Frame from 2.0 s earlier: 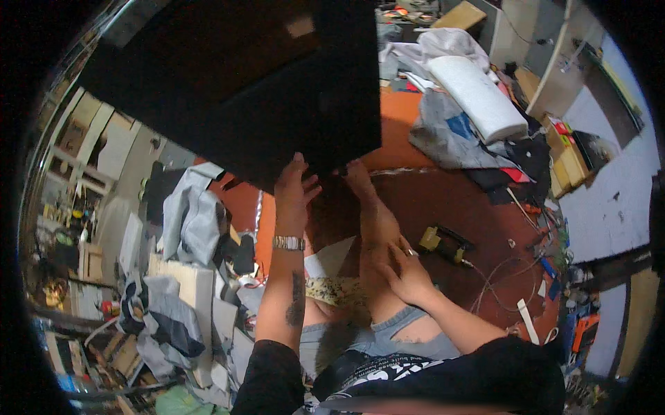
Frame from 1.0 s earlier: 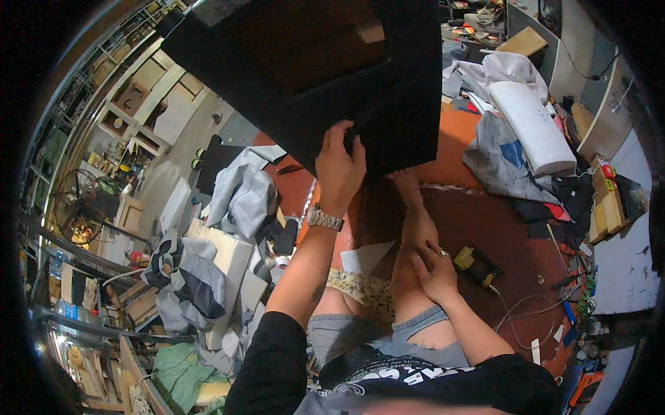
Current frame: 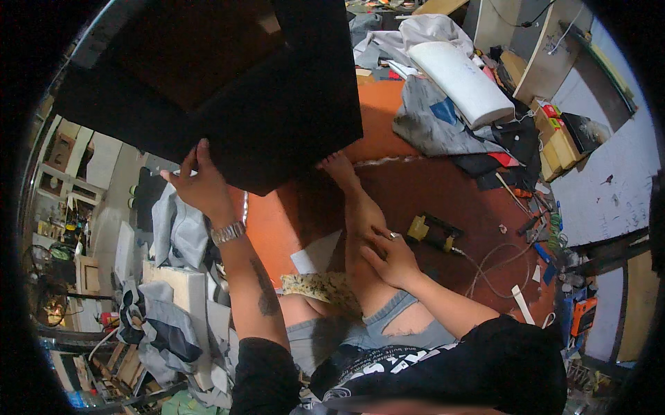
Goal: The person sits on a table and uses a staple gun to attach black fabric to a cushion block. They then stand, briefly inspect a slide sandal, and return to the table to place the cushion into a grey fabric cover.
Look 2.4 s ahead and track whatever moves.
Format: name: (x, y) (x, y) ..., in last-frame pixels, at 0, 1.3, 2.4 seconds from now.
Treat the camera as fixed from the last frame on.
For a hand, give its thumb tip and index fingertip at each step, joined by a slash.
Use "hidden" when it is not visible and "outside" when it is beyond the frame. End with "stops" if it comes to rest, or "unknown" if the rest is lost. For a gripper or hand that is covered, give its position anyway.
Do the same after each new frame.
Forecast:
black upholstered cushion block: (223, 83) (245, 115) (240, 73)
yellow and black staple gun: (433, 232) (431, 229) (242, 159)
left hand: (203, 142)/(200, 153) (199, 134)/(189, 141) (203, 133)/(162, 135)
right hand: (366, 252)/(366, 235) (433, 242)/(429, 218) (270, 157)/(235, 132)

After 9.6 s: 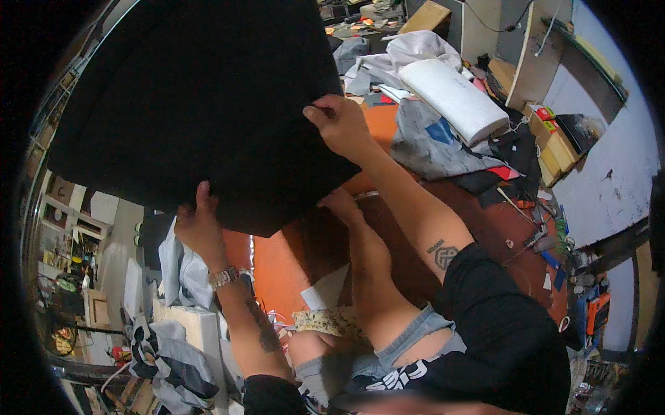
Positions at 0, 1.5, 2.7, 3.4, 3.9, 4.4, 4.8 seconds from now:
black upholstered cushion block: (213, 114) (238, 140) (186, 167) (226, 164) (224, 150) (222, 135) (220, 123)
left hand: (205, 185)/(205, 200) (246, 193)/(224, 164) (129, 250)/(108, 258) (123, 125)/(66, 125) unknown
right hand: (304, 109)/(313, 107) (326, 132)/(305, 107) (449, 302)/(449, 293) (442, 323)/(441, 317) unknown

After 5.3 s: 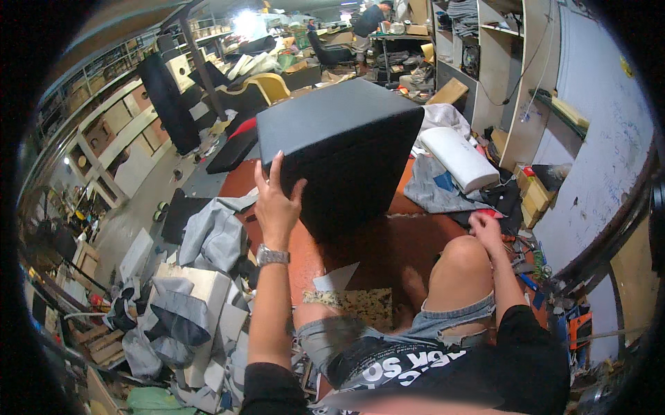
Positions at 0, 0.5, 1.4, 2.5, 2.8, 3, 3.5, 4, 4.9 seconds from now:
black upholstered cushion block: (338, 150) (348, 147) (350, 144) (351, 145) (353, 147) (352, 145) (353, 147) (334, 163) (363, 206)
left hand: (306, 183)/(285, 156) (306, 143)/(302, 142) (301, 146)/(302, 151) (285, 150)/(287, 153) (276, 151)/(288, 155) (279, 153)/(287, 154) (276, 156)/(286, 155) (276, 176)/(282, 177) (312, 153)/(299, 151)
right hand: (471, 220)/(470, 218) (413, 116)/(415, 104) (411, 114)/(404, 111) (446, 101)/(429, 108) (446, 105)/(428, 104) (445, 110)/(427, 104) (442, 112)/(426, 108) (438, 122)/(423, 125) (480, 240)/(480, 231)

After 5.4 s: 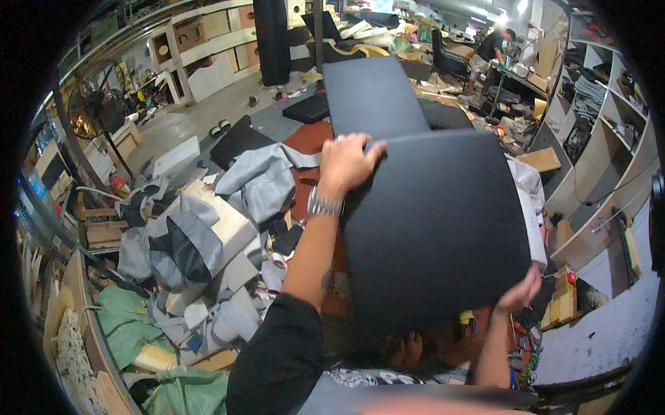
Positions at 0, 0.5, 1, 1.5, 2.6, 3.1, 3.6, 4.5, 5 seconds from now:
black upholstered cushion block: (421, 207) (392, 141) (392, 141) (392, 141) (392, 143) (273, 41) stops
left hand: (385, 145)/(367, 141) (322, 289)/(315, 282) (337, 310)/(324, 283) (367, 288)/(348, 270) (279, 377)/(265, 372) (228, 240)/(228, 252) (215, 195)/(215, 208) (195, 141)/(187, 152) (208, 98)/(206, 106)
right hand: (531, 268)/(536, 262) (491, 275)/(492, 271) (482, 343)/(491, 332) (484, 316)/(487, 313) (440, 119)/(446, 115) (430, 154)/(451, 141) (408, 146)/(422, 146) (310, 74)/(317, 78) (263, 75)/(265, 79)

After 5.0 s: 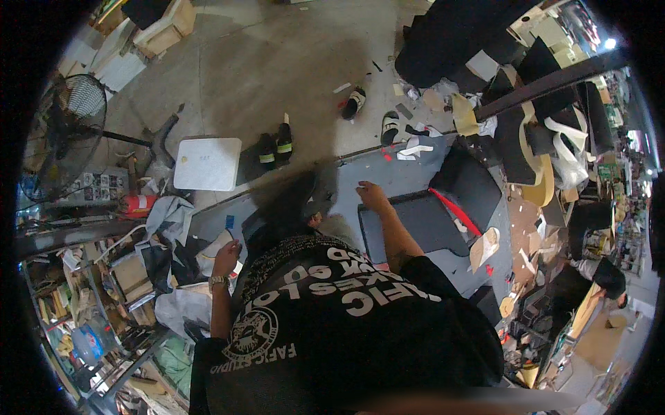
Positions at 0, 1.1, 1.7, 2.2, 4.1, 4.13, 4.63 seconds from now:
black slide sandal with green and white strap: (284, 143) (284, 143) (284, 143) (284, 143) (232, 117) (227, 121) (218, 112)
left hand: (237, 249)/(235, 245) (315, 202)/(307, 205) (373, 249)/(369, 249) (347, 235)/(341, 238) (236, 113)/(237, 118) (240, 112)/(239, 117) (255, 105)/(253, 108)
right hand: (356, 191)/(358, 190) (390, 113)/(392, 113) (362, 106)/(364, 106) (388, 112)/(391, 110) (208, 53)/(204, 58) (204, 53)/(200, 58) (199, 23)/(195, 30)

